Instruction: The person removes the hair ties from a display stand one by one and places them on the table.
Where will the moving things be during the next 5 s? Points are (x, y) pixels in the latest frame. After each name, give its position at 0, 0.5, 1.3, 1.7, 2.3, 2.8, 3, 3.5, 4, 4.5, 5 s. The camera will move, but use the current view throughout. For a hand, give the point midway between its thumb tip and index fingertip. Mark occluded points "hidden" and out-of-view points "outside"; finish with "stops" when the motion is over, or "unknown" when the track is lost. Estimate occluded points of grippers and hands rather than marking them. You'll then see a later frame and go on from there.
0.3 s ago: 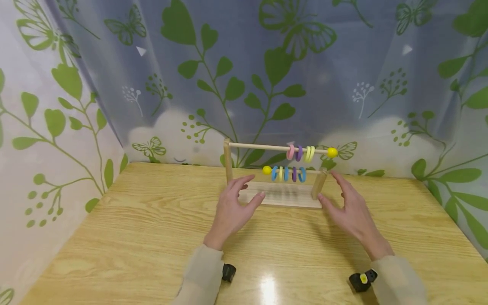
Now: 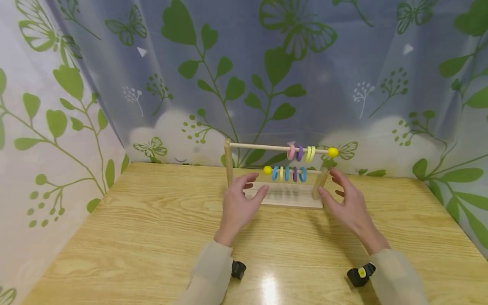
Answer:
blue hair tie: (275, 174) (275, 174) (275, 174) (275, 174) (275, 173) (274, 172) (273, 172) (270, 172) (266, 170) (261, 171) (257, 174)
left hand: (263, 180) (269, 178) (274, 178) (274, 177) (274, 177) (272, 176) (272, 176) (269, 175) (264, 172) (260, 172) (253, 173)

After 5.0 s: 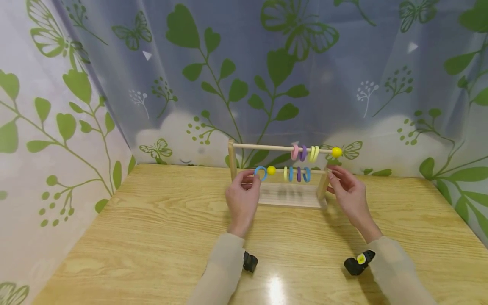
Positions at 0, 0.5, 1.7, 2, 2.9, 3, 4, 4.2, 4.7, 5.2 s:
blue hair tie: (261, 174) (259, 178) (254, 192) (253, 196) (251, 209) (250, 210) (246, 219) stops
left hand: (257, 173) (254, 176) (249, 188) (248, 191) (247, 203) (246, 204) (243, 211) (243, 211) (244, 212) (249, 206)

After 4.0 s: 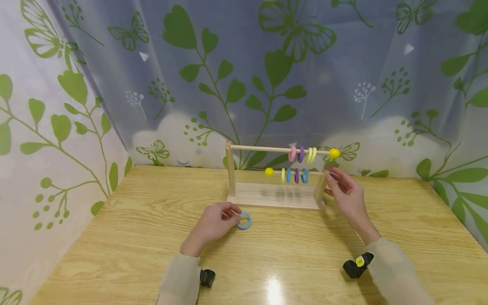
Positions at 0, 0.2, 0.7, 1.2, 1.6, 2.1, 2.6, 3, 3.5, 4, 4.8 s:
left hand: (241, 213) (241, 213) (242, 214) (247, 208) (256, 202) (267, 195) (273, 188) (277, 182) (281, 180) stops

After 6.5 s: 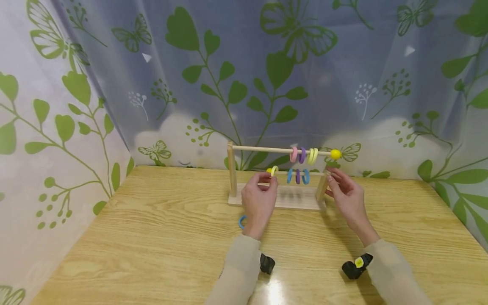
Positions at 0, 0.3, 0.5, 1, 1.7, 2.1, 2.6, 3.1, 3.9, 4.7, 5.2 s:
yellow hair tie: (274, 172) (272, 172) (270, 172) (266, 173) (260, 180) (260, 184) (262, 192) (264, 199) (262, 209) (263, 219) (261, 221)
left hand: (272, 175) (270, 174) (268, 174) (265, 175) (256, 178) (255, 181) (257, 187) (258, 193) (258, 202) (260, 209) (259, 211)

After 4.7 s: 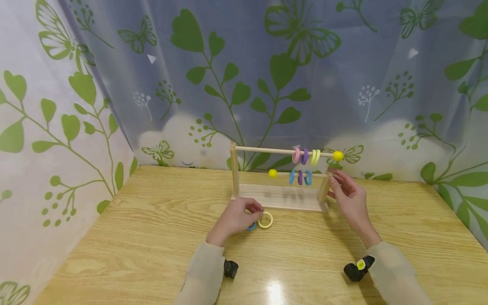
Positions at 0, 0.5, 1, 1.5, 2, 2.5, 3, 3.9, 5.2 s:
left hand: (262, 209) (261, 212) (262, 210) (266, 201) (271, 196) (277, 191) (281, 186) (288, 180) (289, 179)

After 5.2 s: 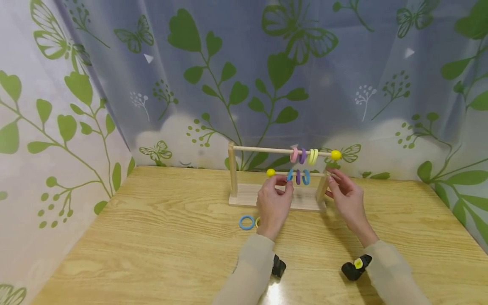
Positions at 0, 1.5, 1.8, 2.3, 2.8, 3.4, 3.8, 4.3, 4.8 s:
blue hair tie: (290, 175) (283, 175) (282, 174) (279, 173) (275, 172) (272, 172) (269, 171) (263, 172) (262, 178)
left hand: (287, 179) (280, 177) (278, 177) (276, 177) (273, 176) (269, 175) (265, 174) (261, 173) (258, 176)

